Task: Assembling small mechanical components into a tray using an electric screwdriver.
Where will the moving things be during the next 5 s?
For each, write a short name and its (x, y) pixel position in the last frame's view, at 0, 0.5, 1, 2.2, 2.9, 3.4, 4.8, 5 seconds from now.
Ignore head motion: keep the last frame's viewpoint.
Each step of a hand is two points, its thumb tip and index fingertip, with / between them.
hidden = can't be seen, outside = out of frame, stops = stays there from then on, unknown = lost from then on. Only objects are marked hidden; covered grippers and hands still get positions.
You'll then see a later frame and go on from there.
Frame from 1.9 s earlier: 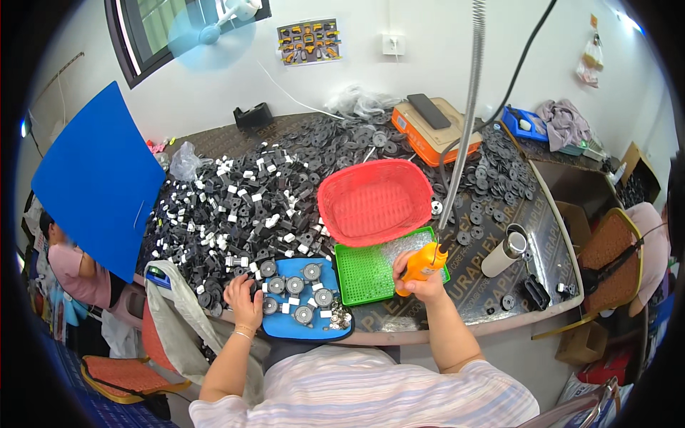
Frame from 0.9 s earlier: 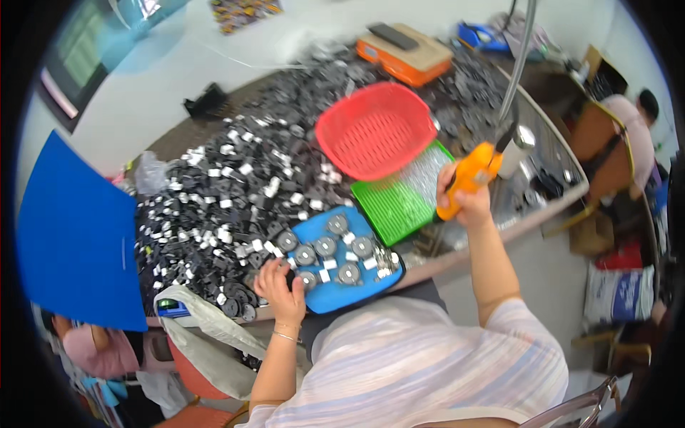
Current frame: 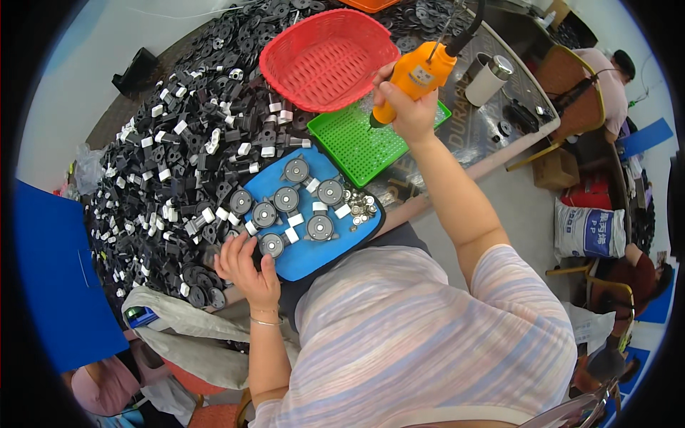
orange electric screwdriver: (415, 78) (410, 73) (311, 142) (428, 73) (423, 80) (417, 79) (272, 161) (267, 170)
grey wheel assembly with white block: (264, 214) (264, 214) (264, 216) (274, 218) (280, 220) stops
left hand: (269, 254)/(253, 239) (274, 250)/(256, 238) (282, 225)/(255, 207) (288, 226)/(266, 212) (294, 231)/(269, 213) (295, 230)/(270, 213) (302, 226)/(281, 214) (303, 227)/(283, 214)
right hand: (380, 87)/(385, 70) (377, 81)/(382, 67) (272, 187)/(265, 158) (385, 82)/(387, 66) (391, 87)/(393, 73) (385, 87)/(387, 75) (238, 214)/(235, 191) (238, 223)/(235, 201)

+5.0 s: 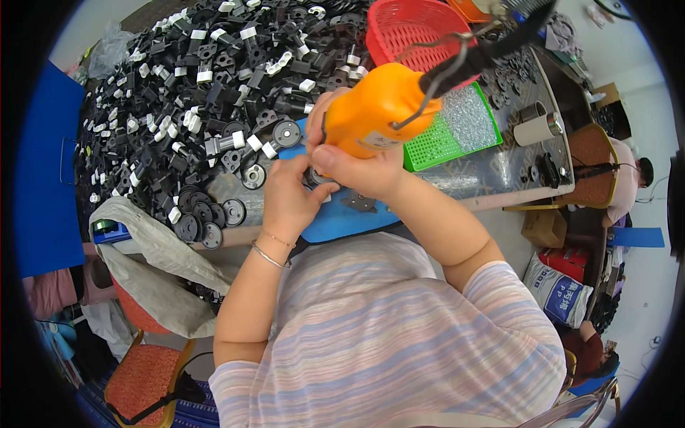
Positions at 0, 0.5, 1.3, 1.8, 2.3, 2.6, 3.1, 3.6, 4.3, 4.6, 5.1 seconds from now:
orange electric screwdriver: (375, 113) (373, 104) (431, 98) (431, 107) (419, 101) (413, 80) (370, 79) (370, 80) (494, 86) (519, 114) (512, 114)
grey wheel assembly with white block: (286, 133) (286, 133) (286, 133) (286, 133) (287, 135) (294, 138) (306, 149) (305, 149) (304, 149) (298, 149) (298, 150)
left hand: (335, 188)/(319, 167) (333, 191)/(320, 168) (323, 183)/(316, 178) (319, 181)/(308, 180) (312, 160)/(282, 129) (304, 152)/(288, 122) (316, 164)/(302, 138) (316, 165)/(301, 139) (313, 163)/(300, 137) (304, 164)/(293, 137) (303, 165)/(292, 137)
right hand: (311, 156)/(315, 131) (325, 168)/(314, 132) (377, 135)/(360, 107) (376, 143)/(358, 111) (360, 132)/(356, 104) (350, 103)/(351, 79) (313, 109)/(319, 88) (309, 113)/(317, 95) (461, 105)/(446, 74) (495, 105)/(498, 95) (485, 105)/(489, 95)

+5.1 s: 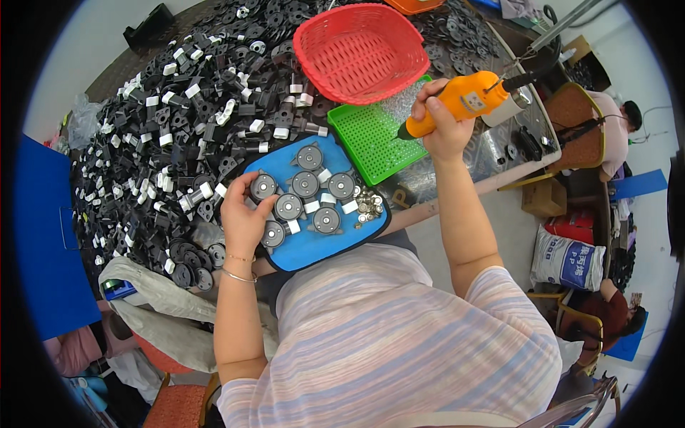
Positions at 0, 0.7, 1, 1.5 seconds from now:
orange electric screwdriver: (460, 102) (416, 99) (279, 122) (246, 134)
grey wheel assembly with white block: (263, 187) (254, 193) (247, 195) (239, 204)
right hand: (428, 101)/(432, 89) (374, 116)/(365, 93) (237, 165)/(236, 142) (215, 185)/(210, 159)

